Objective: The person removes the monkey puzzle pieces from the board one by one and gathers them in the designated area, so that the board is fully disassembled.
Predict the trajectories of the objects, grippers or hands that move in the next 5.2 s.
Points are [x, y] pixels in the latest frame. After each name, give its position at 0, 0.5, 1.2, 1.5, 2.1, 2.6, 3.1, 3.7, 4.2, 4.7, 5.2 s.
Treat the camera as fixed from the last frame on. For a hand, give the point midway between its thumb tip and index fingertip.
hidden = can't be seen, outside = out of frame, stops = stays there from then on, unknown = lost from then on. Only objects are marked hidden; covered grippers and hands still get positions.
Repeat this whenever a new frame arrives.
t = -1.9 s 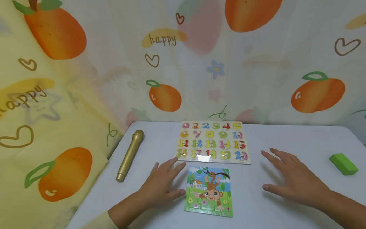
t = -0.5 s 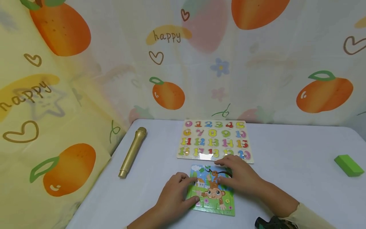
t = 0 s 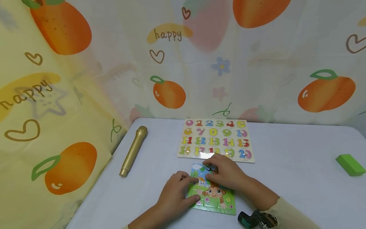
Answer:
jigsaw corner piece with cloud and leaves: [200, 171] [200, 171] [200, 171] [200, 171] [199, 172] [200, 171] [200, 171] [202, 170] [208, 170] [227, 172] [240, 175]
right hand: [201, 170] [196, 170] [196, 168] [196, 168] [197, 168] [198, 169] [197, 169] [194, 167] [202, 165] [220, 168] [233, 171]

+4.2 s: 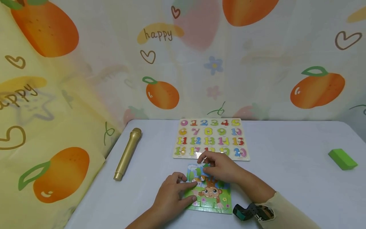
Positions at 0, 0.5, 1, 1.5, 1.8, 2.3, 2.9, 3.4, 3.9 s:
jigsaw corner piece with cloud and leaves: [203, 170] [222, 171] [235, 174] [238, 174] stops
left hand: [194, 190] [194, 190] [194, 190] [194, 190] [193, 190] [192, 187] [203, 189] stops
right hand: [198, 166] [215, 168] [228, 170] [231, 170] [231, 170] [231, 169] [226, 168] [211, 167] [199, 170]

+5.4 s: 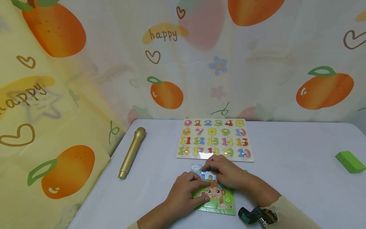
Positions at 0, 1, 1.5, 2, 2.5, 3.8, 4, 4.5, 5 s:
jigsaw edge piece with monkey tail: [210, 174] [212, 171] [214, 173] [233, 174] [253, 177] [262, 177] stops
left hand: [207, 190] [207, 190] [207, 190] [207, 190] [207, 190] [206, 190] [207, 190] [212, 194] [218, 192]
right hand: [205, 171] [203, 168] [208, 170] [225, 172] [247, 174] [254, 172] [253, 171] [240, 168] [221, 171]

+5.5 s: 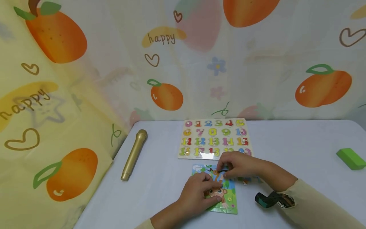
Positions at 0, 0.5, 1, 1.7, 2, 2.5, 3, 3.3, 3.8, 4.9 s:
jigsaw corner piece with branch: [225, 174] [225, 174] [225, 173] [226, 172] [226, 173] [227, 174] [237, 174] [252, 174] [273, 177] [286, 178]
right hand: [217, 173] [217, 177] [217, 178] [215, 169] [216, 168] [218, 170] [229, 167] [242, 167] [263, 168] [275, 171]

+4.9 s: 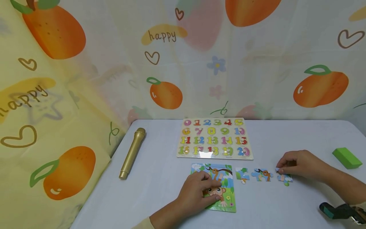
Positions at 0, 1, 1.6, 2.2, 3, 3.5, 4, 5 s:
left hand: [218, 190] [205, 194] [189, 184] stops
right hand: [273, 170] [249, 166] [223, 169] [203, 174] [198, 181] stops

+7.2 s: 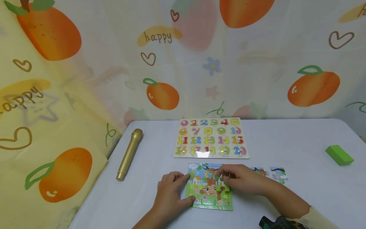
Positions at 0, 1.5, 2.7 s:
jigsaw edge piece with house: [223, 180] [244, 192] [243, 194]
right hand: [216, 178] [238, 187] [231, 182]

